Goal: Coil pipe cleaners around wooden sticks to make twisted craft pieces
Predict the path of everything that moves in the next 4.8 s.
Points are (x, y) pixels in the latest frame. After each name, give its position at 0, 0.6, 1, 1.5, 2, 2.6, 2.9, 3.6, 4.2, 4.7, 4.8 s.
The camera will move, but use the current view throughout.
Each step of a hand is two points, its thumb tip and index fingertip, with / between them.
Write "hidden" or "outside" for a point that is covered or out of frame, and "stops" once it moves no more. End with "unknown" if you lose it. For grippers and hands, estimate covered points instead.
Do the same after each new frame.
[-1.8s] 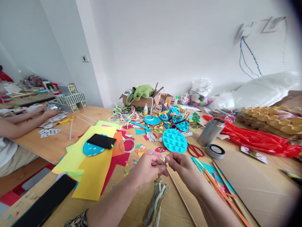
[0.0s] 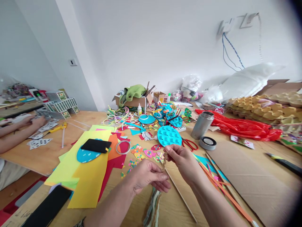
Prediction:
coiled tan pipe cleaner: (164, 161) (164, 159) (163, 154) (149, 146) (155, 142) (150, 144) (153, 146) (155, 148) (155, 147) (159, 140) (158, 139)
left hand: (170, 178)/(170, 181) (170, 174)/(170, 179) (165, 165)/(169, 171) (151, 150)/(157, 149) (155, 150)/(160, 155) (151, 150)/(151, 152) (154, 151)/(154, 153) (154, 154)/(157, 151) (154, 154)/(157, 152) (154, 151)/(155, 152) (154, 151)/(154, 151)
right hand: (165, 146)/(165, 153) (168, 142)/(165, 152) (169, 142)/(165, 144) (153, 155)/(152, 158) (156, 152)/(156, 159) (155, 157)/(151, 157) (157, 154)/(156, 157) (158, 154)/(156, 156) (159, 156)/(157, 159) (158, 159)/(152, 157) (158, 157)/(154, 157)

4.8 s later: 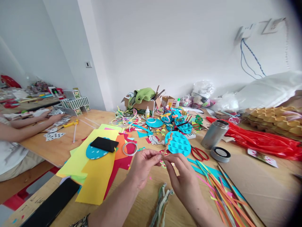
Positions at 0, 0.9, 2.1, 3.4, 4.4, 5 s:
coiled tan pipe cleaner: (168, 144) (163, 154) (173, 153) (173, 162) (172, 166) (171, 164)
left hand: (164, 156)/(163, 156) (164, 162)/(158, 156) (165, 162)/(166, 163) (171, 168)/(169, 169) (172, 166)/(175, 170) (173, 171)/(175, 175)
right hand: (167, 163)/(163, 162) (164, 162)/(161, 165) (163, 159)/(169, 167) (177, 151)/(173, 156) (174, 153)/(172, 159) (174, 152)/(173, 160)

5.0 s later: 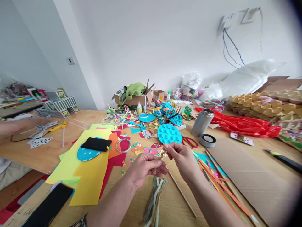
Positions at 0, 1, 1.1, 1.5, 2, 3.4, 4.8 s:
coiled tan pipe cleaner: (162, 156) (163, 154) (163, 154) (163, 154) (163, 154) (161, 155) (180, 164)
left hand: (164, 161)/(166, 165) (163, 160)/(163, 160) (163, 159)/(163, 160) (162, 159)/(162, 160) (161, 159)/(161, 159) (161, 156)/(158, 155) (159, 157)/(159, 155)
right hand: (164, 144)/(164, 152) (165, 142)/(168, 152) (165, 142)/(168, 151) (165, 142)/(168, 151) (165, 143)/(168, 152) (162, 152)/(165, 158) (183, 169)/(178, 161)

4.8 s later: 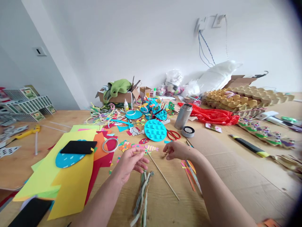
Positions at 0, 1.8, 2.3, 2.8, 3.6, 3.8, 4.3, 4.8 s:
coiled tan pipe cleaner: (165, 156) (172, 165) hidden hidden hidden hidden hidden hidden
long tan pipe cleaner: (143, 199) (143, 199) (141, 202) (142, 205) (147, 191) (151, 191) (137, 181) (135, 177)
left hand: (145, 152)/(145, 150) (147, 153)/(146, 154) (154, 180)/(148, 179) (149, 179)/(147, 179) (150, 162)/(147, 164) (150, 157)/(148, 159) (144, 150)/(142, 153) (141, 147)/(139, 148)
right hand: (168, 160)/(164, 153) (169, 162)/(168, 159) (162, 166)/(167, 168) (160, 165)/(166, 169) (148, 153)/(151, 158) (149, 151)/(149, 157) (150, 145)/(150, 151) (155, 157)/(157, 162)

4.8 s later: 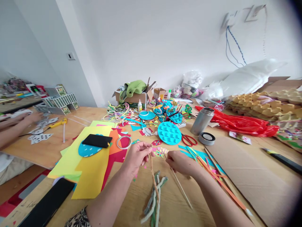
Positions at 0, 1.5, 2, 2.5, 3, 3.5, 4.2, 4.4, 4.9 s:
long tan pipe cleaner: (153, 175) (168, 165) (180, 168) (186, 177) (186, 182) (189, 182) (190, 183) (190, 184) (184, 184)
thin wooden stick: (177, 180) (142, 141) (139, 137) (149, 158) (145, 157) (144, 160) (144, 159) (144, 159) (139, 163)
left hand: (156, 148)/(153, 148) (152, 144)/(152, 142) (149, 141)/(149, 135) (162, 154)/(163, 147) (161, 151)/(163, 145) (161, 150)/(163, 147) (159, 150)/(163, 147) stops
right hand: (168, 160)/(171, 166) (158, 150)/(153, 152) (169, 137)/(167, 140) (165, 144)/(167, 151) (160, 149)/(162, 158) (161, 150)/(162, 160) (162, 148)/(162, 156) (160, 149)/(161, 156) (160, 147)/(162, 160)

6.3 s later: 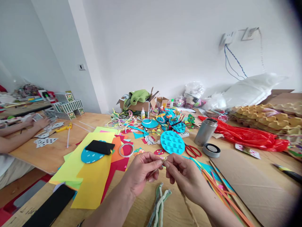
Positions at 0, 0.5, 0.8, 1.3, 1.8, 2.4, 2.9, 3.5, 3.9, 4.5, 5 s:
long tan pipe cleaner: (183, 195) (180, 193) (176, 186) (173, 180) (172, 171) (173, 146) (169, 147) (176, 184) (182, 198) (187, 202) (162, 162)
thin wooden stick: (144, 173) (143, 173) (140, 170) (141, 171) (138, 173) (142, 174) (145, 173) (146, 174) (147, 178) (148, 187) (148, 180)
left hand: (164, 161)/(161, 162) (161, 159)/(161, 160) (159, 156)/(157, 159) (159, 156)/(158, 158) (159, 160)/(163, 162) (166, 169)/(169, 172) (169, 170)/(166, 172) (167, 164)/(161, 166) (164, 160)/(160, 164) (161, 157)/(160, 160) (162, 158)/(161, 166)
right hand: (163, 162)/(166, 172) (163, 160)/(164, 171) (166, 161)/(163, 157) (167, 168)/(159, 167) (166, 167)/(161, 167) (166, 160)/(171, 168) (175, 153)/(178, 163) (167, 164)/(167, 169) (164, 162)/(166, 172) (164, 161)/(162, 164) (163, 162)/(165, 170)

